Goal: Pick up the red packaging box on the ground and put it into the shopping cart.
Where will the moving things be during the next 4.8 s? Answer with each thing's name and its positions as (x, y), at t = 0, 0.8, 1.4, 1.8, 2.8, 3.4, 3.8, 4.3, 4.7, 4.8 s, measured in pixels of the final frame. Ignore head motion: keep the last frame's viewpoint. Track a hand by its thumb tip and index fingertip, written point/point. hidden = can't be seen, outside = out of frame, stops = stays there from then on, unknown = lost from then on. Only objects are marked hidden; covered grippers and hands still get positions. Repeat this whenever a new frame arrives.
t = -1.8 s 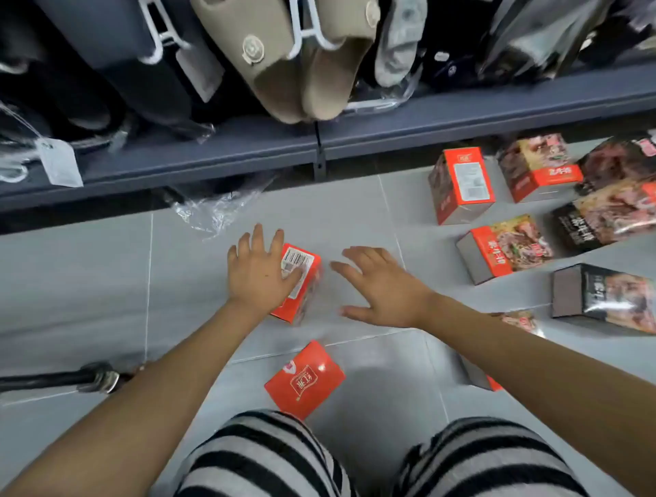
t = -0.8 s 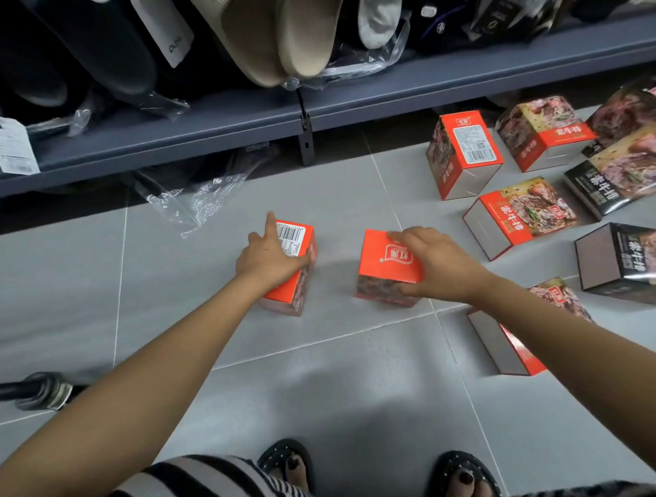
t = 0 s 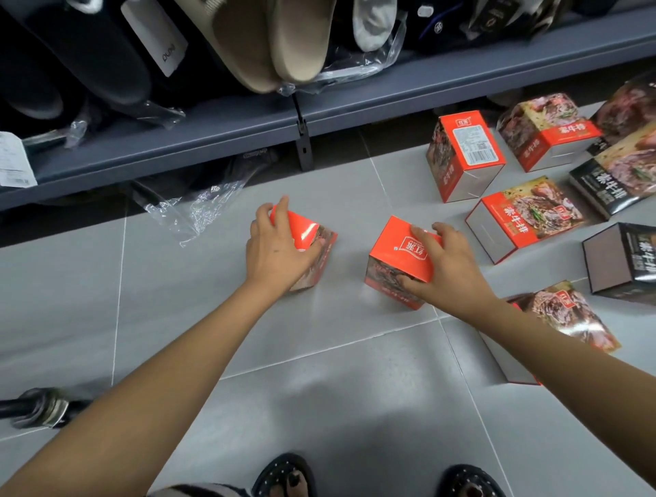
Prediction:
red packaging box: (303, 249) (291, 202) hidden hidden hidden hidden hidden hidden hidden hidden
red packaging box: (403, 261) (401, 222) hidden hidden hidden hidden hidden hidden hidden hidden
left hand: (321, 240)/(282, 195) (305, 224)/(275, 169) unknown
right hand: (399, 279)/(415, 227) (408, 258)/(414, 190) unknown

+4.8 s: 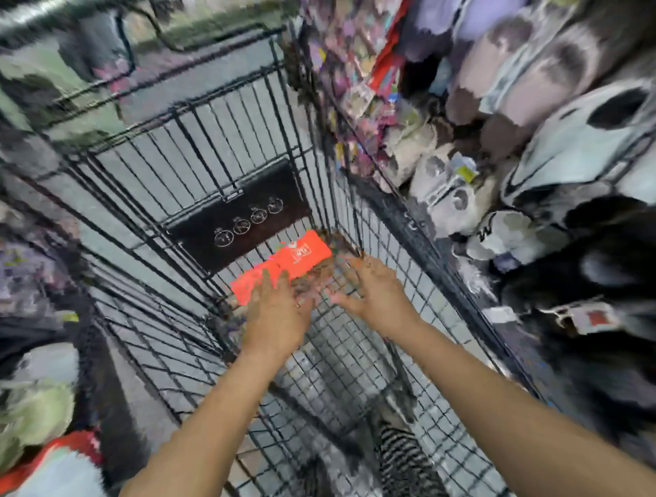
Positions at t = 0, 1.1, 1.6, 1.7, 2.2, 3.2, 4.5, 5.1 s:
left hand: (312, 292)/(282, 264) outside outside outside outside outside outside unknown
right hand: (326, 295)/(343, 256) outside outside outside outside outside outside unknown

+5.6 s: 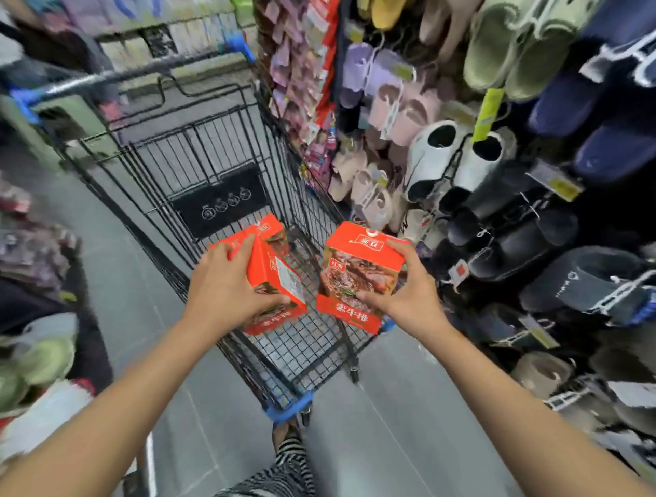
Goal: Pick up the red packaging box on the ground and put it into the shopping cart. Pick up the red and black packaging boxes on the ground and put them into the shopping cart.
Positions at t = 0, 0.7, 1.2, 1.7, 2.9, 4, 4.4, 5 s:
red packaging box: (270, 287) (235, 260) (247, 255) (244, 255) hidden hidden hidden hidden
red packaging box: (360, 276) (283, 245) (276, 240) (275, 244) hidden hidden hidden hidden
left hand: (293, 299)/(251, 233) (268, 269)/(235, 240) (267, 262)/(226, 247) (263, 263)/(219, 250) (496, 433)/(511, 389) outside outside outside
right hand: (358, 298)/(381, 246) (294, 262)/(285, 235) (275, 249)/(280, 220) (272, 251)/(278, 229) (488, 489)/outside outside outside outside

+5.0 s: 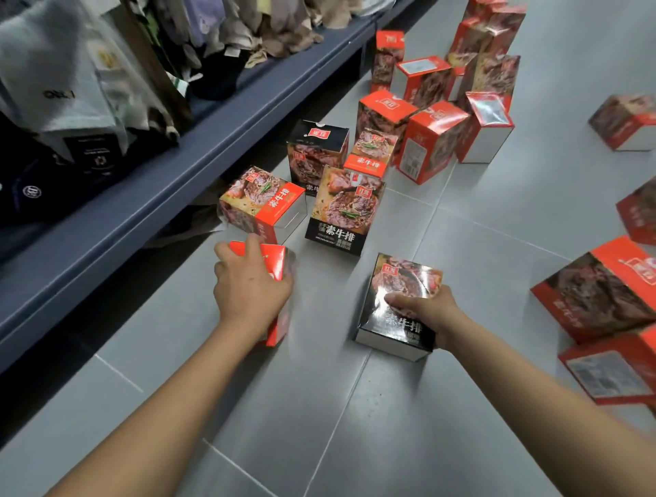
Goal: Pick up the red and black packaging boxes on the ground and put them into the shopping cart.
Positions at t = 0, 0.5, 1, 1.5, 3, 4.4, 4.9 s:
black packaging box: (400, 305) (390, 311) (400, 324) (389, 281) hidden hidden hidden
left hand: (288, 267)/(256, 244) (292, 325)/(249, 292) (294, 322)/(245, 281) (285, 290)/(251, 236) unknown
right hand: (382, 299)/(410, 293) (376, 313)/(397, 288) (382, 330)/(409, 291) (373, 285)/(403, 244) unknown

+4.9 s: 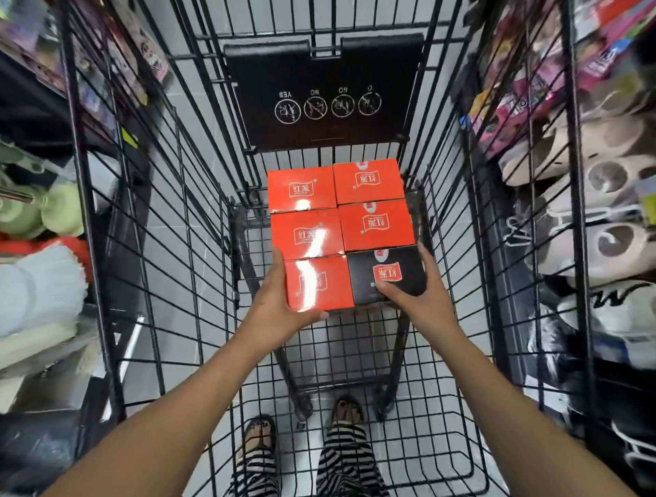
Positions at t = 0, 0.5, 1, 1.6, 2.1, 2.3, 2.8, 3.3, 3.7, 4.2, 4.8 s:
left hand: (330, 314)/(286, 235) (336, 307)/(288, 249) outside/(493, 466) unknown
right hand: (375, 284)/(410, 242) (386, 271)/(435, 243) outside unknown

